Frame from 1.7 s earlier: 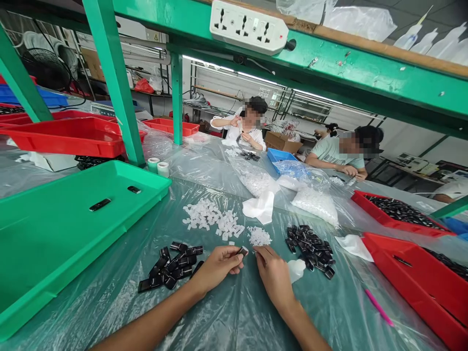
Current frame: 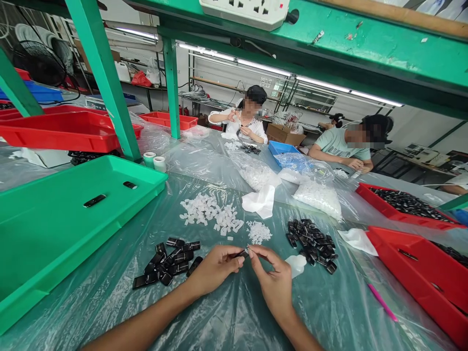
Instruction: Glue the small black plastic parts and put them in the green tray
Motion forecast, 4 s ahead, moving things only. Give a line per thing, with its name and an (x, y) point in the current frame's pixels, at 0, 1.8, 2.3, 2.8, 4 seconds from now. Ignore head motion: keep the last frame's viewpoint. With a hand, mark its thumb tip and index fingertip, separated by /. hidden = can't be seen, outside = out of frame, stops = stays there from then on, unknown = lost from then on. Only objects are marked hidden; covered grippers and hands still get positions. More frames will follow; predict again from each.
small black plastic part: (240, 253) hidden (230, 285) (83, 190) (76, 209)
right hand: (253, 254)/(249, 251) (241, 272)/(232, 268) (241, 275)/(232, 272) (243, 275)/(233, 272) (350, 265)/(345, 252)

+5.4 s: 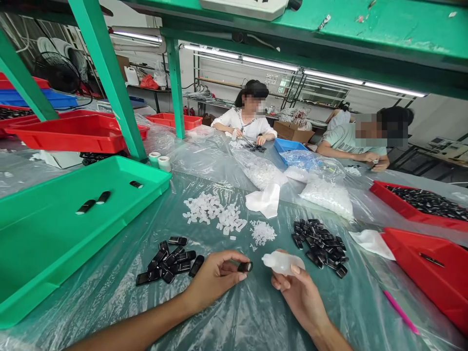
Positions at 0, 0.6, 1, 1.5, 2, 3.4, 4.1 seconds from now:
translucent glue bottle: (284, 263) (278, 273) (278, 273) (278, 274) (277, 276) stops
right hand: (291, 261)/(282, 254) (277, 275)/(273, 262) (278, 274)/(274, 263) (279, 273)/(275, 263) (277, 278)/(273, 266) stops

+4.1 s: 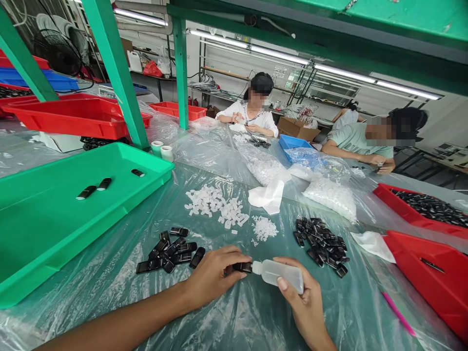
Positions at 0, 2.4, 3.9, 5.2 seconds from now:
translucent glue bottle: (280, 274) (286, 268) (288, 267) (293, 256)
left hand: (246, 274)/(256, 263) (244, 269)/(248, 258) (248, 271)/(256, 262) unknown
right hand: (279, 277)/(277, 264) (283, 274)/(279, 258) (296, 264)/(281, 258) (307, 252)/(291, 252)

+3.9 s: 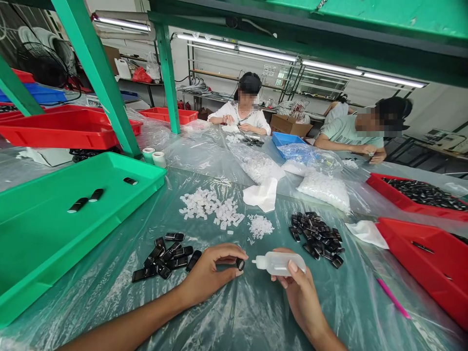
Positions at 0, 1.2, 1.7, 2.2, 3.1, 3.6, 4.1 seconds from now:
translucent glue bottle: (282, 263) (285, 251) (284, 252) (283, 253) (275, 265) (275, 269) (278, 268)
right hand: (289, 259)/(276, 255) (299, 246)/(284, 248) (299, 245)/(282, 246) (296, 248)/(280, 248) (278, 261)/(268, 257) (276, 267)/(271, 258) (282, 265)/(273, 257)

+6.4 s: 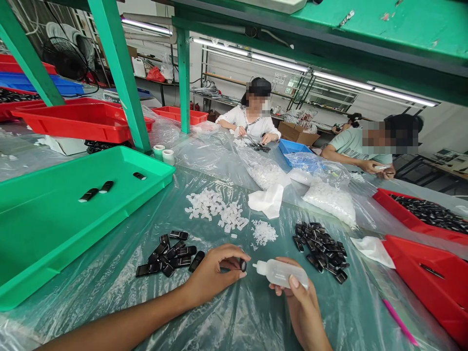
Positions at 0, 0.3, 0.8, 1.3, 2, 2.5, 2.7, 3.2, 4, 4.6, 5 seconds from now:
small black plastic part: (241, 264) (241, 266) (243, 271) (224, 244) (227, 244) (235, 254) (234, 253) (227, 240) (233, 252) (232, 262) (240, 264)
translucent glue bottle: (284, 273) (287, 268) (282, 256) (301, 269) stops
tiny white plastic insert: hidden hidden hidden (249, 243) (242, 242) (240, 249) (240, 248) hidden hidden hidden hidden
left hand: (248, 273)/(252, 262) (249, 273)/(253, 263) (249, 278)/(256, 271) (233, 248)/(240, 241) (233, 246)/(240, 250) (239, 254)/(235, 275) (238, 254)/(235, 274) (234, 240)/(241, 249) (239, 248)/(248, 257) (234, 242)/(253, 260) (246, 265)/(256, 271)
right hand: (290, 273)/(279, 262) (296, 269)/(283, 257) (276, 260)/(282, 249) (255, 255)/(244, 244) (246, 247)/(241, 239) (246, 254)/(242, 243) (245, 256)/(240, 244) (263, 263)/(247, 247) (258, 254)/(253, 255) (265, 254)/(256, 257) (261, 252)/(256, 254)

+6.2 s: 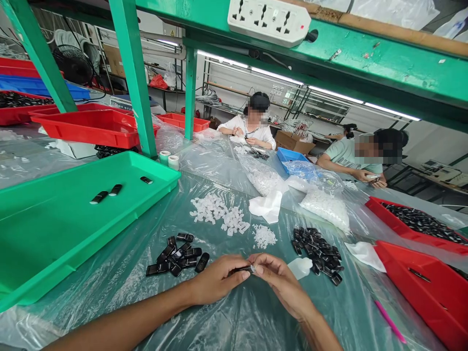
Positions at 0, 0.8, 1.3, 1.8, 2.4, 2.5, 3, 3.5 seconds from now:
small black plastic part: (244, 269) (241, 275) (212, 219) (102, 188) stops
small black plastic part: (202, 262) (202, 262) (202, 262) (202, 262) (202, 262) (202, 262) (207, 265) (229, 240)
left hand: (253, 272)/(254, 283) (251, 277)/(246, 288) (213, 223)/(219, 213) (187, 212)/(189, 199) (210, 243)/(216, 221) (211, 246)/(219, 225) (207, 267)/(220, 270) (235, 238)/(235, 236)
right hand: (257, 265)/(255, 270) (253, 271)/(252, 268) (254, 264)/(246, 266) (250, 271)/(243, 274) (249, 282)/(243, 283) (249, 282)/(243, 283) (261, 279)/(253, 275) (265, 281)/(258, 274)

